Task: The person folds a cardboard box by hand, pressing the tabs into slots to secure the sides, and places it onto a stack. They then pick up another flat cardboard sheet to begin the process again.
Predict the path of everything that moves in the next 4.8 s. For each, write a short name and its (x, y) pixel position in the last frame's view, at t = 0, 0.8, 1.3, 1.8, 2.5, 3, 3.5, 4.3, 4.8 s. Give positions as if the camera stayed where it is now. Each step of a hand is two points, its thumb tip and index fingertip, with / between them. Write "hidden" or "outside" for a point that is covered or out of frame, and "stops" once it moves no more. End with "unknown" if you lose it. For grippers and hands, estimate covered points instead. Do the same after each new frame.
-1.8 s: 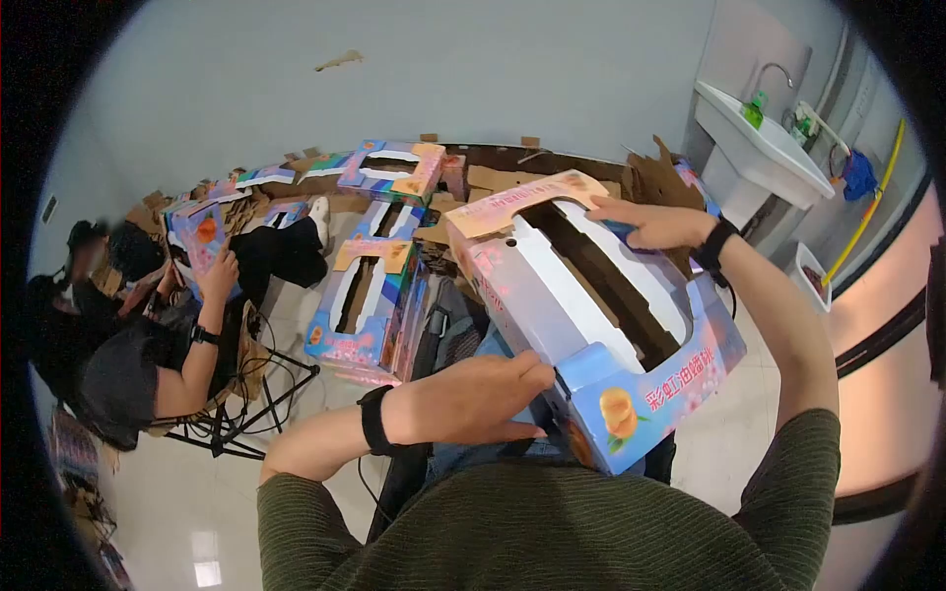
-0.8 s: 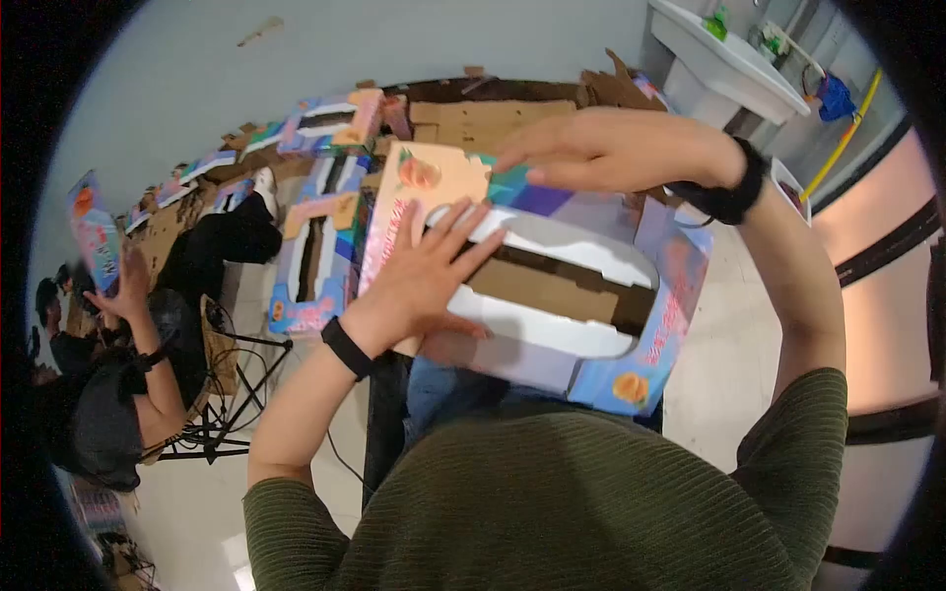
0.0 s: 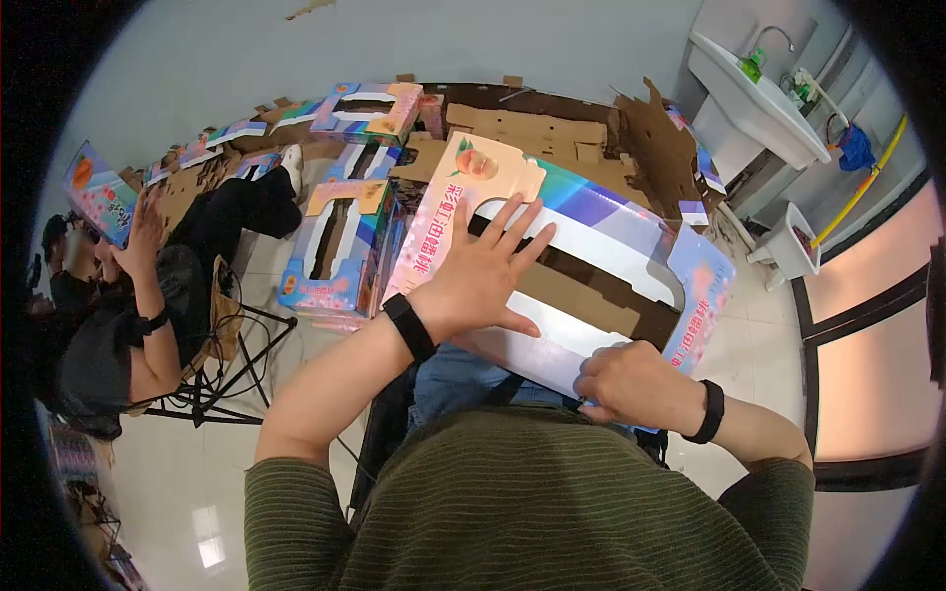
colorful peach-print cardboard box: (560, 278) (582, 262) (562, 278) (555, 280) (562, 283) (539, 288) (552, 244) (551, 264) (539, 237)
left hand: (532, 332)/(549, 223) (486, 290)/(524, 215) (333, 288)/(333, 212) (361, 297)/(372, 239) (355, 293)/(356, 265) (424, 190)/(467, 123) (470, 99)/(469, 66) (427, 427)/(459, 351) (354, 356)/(386, 329)
right hand: (588, 411)/(599, 392) (756, 347)/(772, 316) (783, 347)/(778, 328) (758, 339)/(748, 331) (779, 346)/(769, 326) (762, 345)/(753, 327) (760, 349)/(746, 333) (781, 357)/(797, 323) (723, 377)/(703, 352)

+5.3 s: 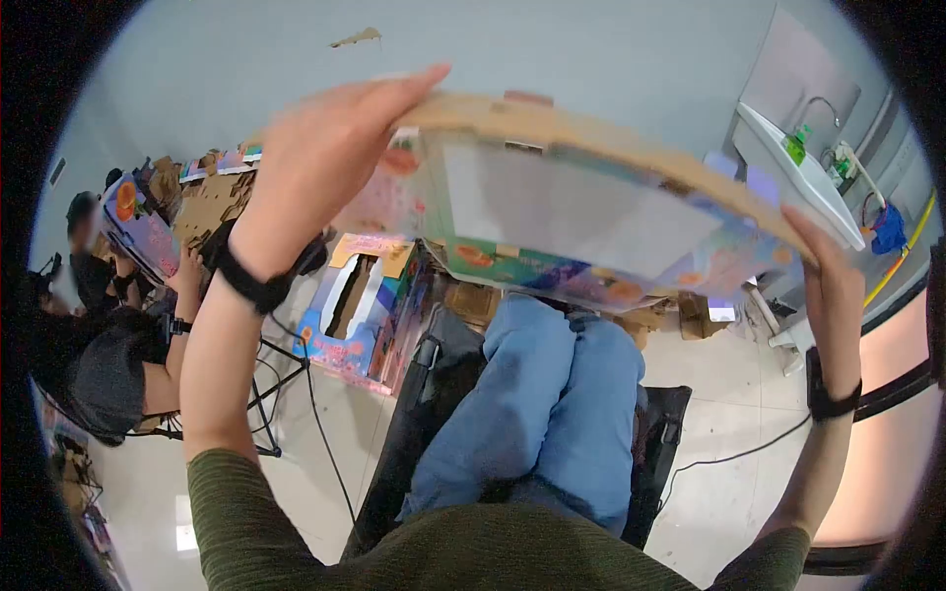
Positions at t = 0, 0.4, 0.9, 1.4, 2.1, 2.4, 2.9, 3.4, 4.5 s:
colorful peach-print cardboard box: (562, 207) (565, 131) (561, 209) (557, 200) (548, 214) (546, 209) (526, 205) (504, 197) (562, 222)
colorful peach-print cardboard box: hidden hidden hidden hidden hidden hidden (248, 187) (248, 187) (335, 273)
left hand: (378, 124)/(443, 70) (444, 97)/(475, 66) (470, 238)/(483, 225) (486, 244)/(502, 228) (483, 285)/(495, 264) (489, 281)/(499, 266) (452, 255)/(446, 245) (372, 376)/(368, 378) (332, 340)/(343, 354)
right hand: (808, 258)/(791, 208) (740, 196)/(715, 152) (633, 281)/(621, 260) (636, 296)/(621, 271) (612, 317)/(607, 292) (624, 313)/(614, 295) (629, 329)/(619, 300) (655, 331)/(652, 310) (681, 348)/(683, 322)

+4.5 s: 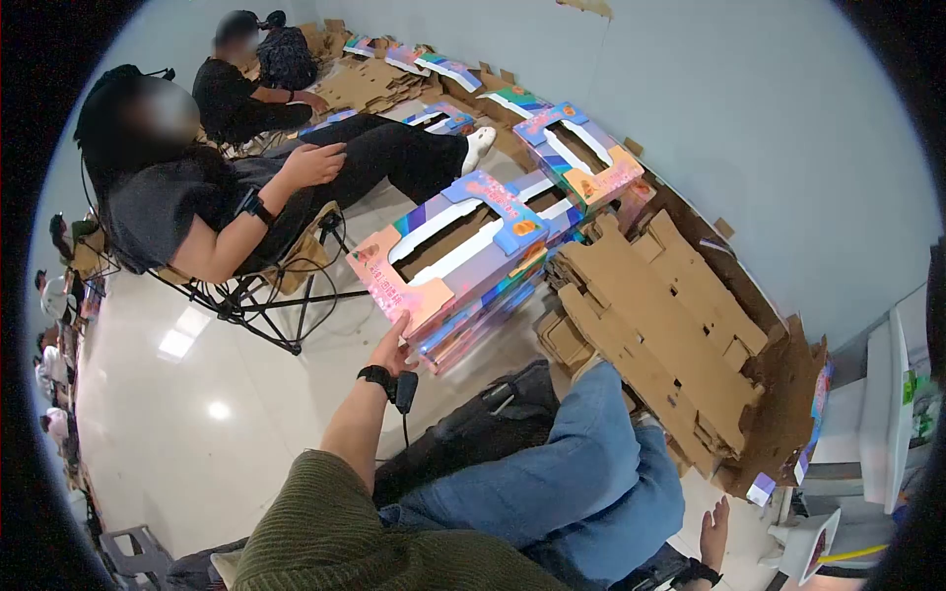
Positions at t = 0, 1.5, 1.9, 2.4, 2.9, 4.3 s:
colorful peach-print cardboard box: (446, 248) (612, 480) (605, 524) (602, 545) (596, 541) (603, 527)
left hand: (405, 310)/(409, 322) (391, 431)/(430, 413) (459, 510)/(471, 483) (565, 577)/(616, 558) (569, 574)/(616, 556) outside/(632, 572)
right hand: (707, 516)/(725, 495) outside outside outside outside outside

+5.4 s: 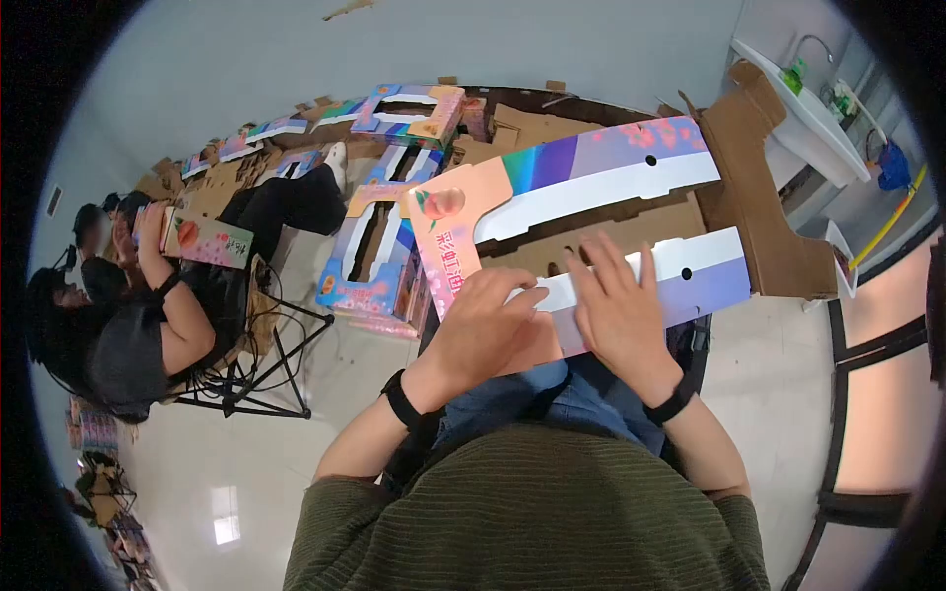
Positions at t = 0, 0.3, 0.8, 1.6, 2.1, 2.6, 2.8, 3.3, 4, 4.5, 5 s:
colorful peach-print cardboard box: (579, 239) (586, 239) (586, 240) (570, 247) (579, 272) (590, 254) (594, 269) (596, 267) (593, 308) (605, 120) (563, 40)
left hand: (528, 322)/(544, 294) (536, 331)/(533, 317) (553, 365)/(531, 346) (410, 376)/(423, 347) (420, 246)/(416, 196) (500, 145)/(500, 102) (515, 174)/(511, 137) (533, 168)/(530, 128) (377, 433)/(407, 402) (391, 57)/outside (425, 2)/outside
right hand: (582, 297)/(576, 260) (561, 290)/(567, 264) (563, 287)/(567, 265) (560, 300)/(573, 277) (676, 382)/(692, 350) (703, 412)/(706, 409) (690, 431)/(699, 415) (736, 418)/(740, 371) (784, 422)/(775, 390) (828, 164)/(819, 125) (735, 90)/(716, 54)

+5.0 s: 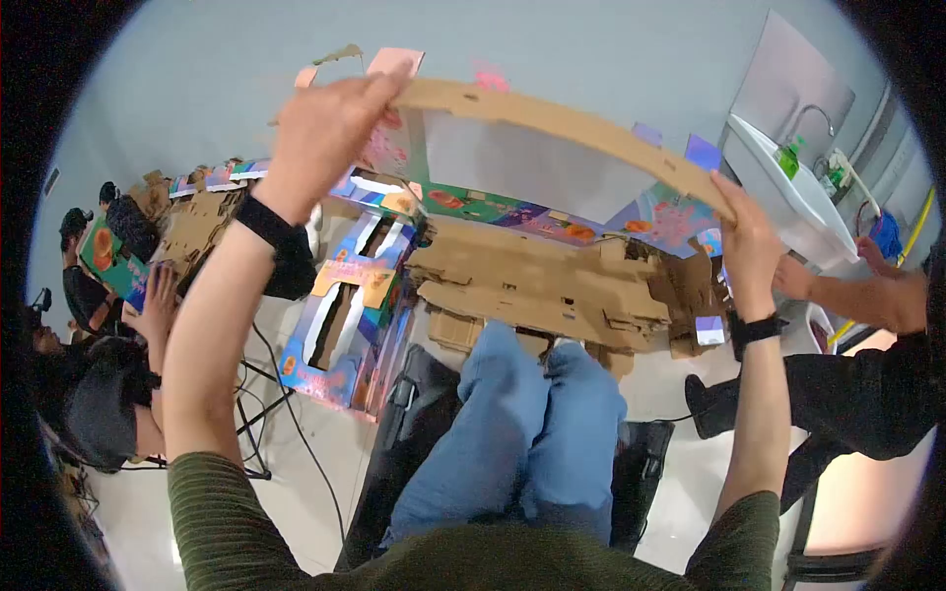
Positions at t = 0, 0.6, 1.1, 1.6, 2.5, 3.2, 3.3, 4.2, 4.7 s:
colorful peach-print cardboard box: (525, 165) (538, 252) (555, 235) (558, 249) (556, 240) (546, 235) (550, 226) (516, 255) (516, 255)
colorful peach-print cardboard box: hidden hidden hidden (343, 260) (343, 260) (343, 260) (343, 260) (309, 313) (310, 313)
left hand: (364, 106)/(410, 62) (451, 298)/(454, 291) (469, 283)/(478, 265) (504, 311)/(505, 306) (486, 312)/(493, 294) (494, 276)/(494, 270) (479, 251)/(478, 246) (329, 376)/(301, 356) (329, 367)/(289, 333)
right hand: (729, 217)/(716, 175) (622, 331)/(610, 315) (644, 283)/(632, 262) (639, 354)/(627, 330) (630, 328)/(621, 306) (607, 353)/(606, 332) (615, 352)/(614, 332) (653, 440)/(664, 412) (651, 444)/(663, 417)

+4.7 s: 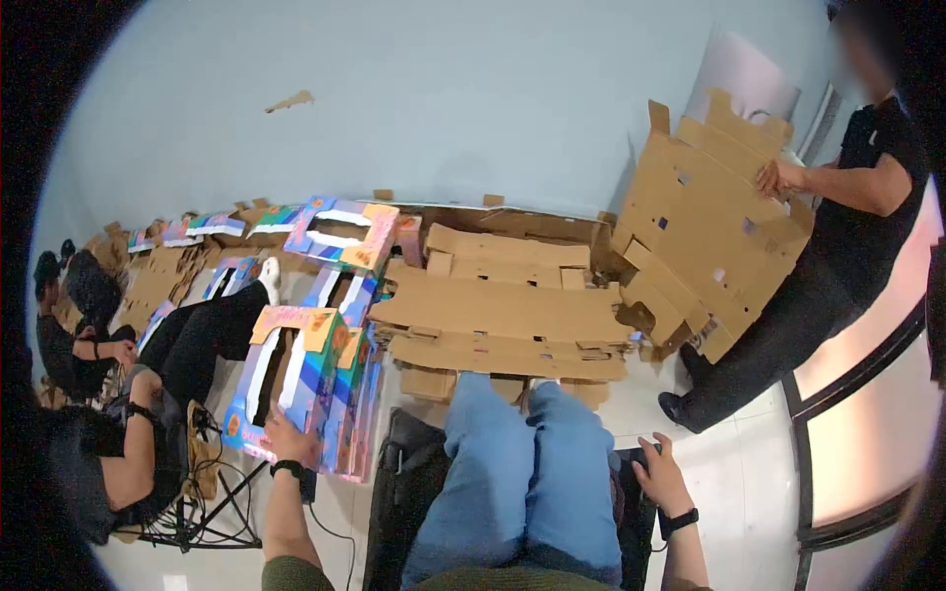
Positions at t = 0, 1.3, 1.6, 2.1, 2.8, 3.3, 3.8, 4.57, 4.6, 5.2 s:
colorful peach-print cardboard box: (284, 378) (495, 454) (539, 500) (544, 505) (544, 503) (545, 509) (546, 511) (540, 505) (539, 504) (543, 496)
left hand: (310, 432)/(267, 401) (450, 580)/(427, 538) (469, 588)/(474, 542) (472, 586)/(486, 544) (564, 568)/(596, 519) (561, 567)/(592, 518) (561, 567)/(592, 519) (566, 557)/(595, 513) stops
right hand: (635, 467)/(644, 440) (697, 528)/(726, 496) (609, 562)/(615, 526) (602, 574)/(623, 538) (596, 573)/(619, 536) (620, 574)/(648, 549) (638, 567)/(662, 546) (633, 554)/(660, 538) (635, 553)/(660, 537) (606, 546)/(626, 534)

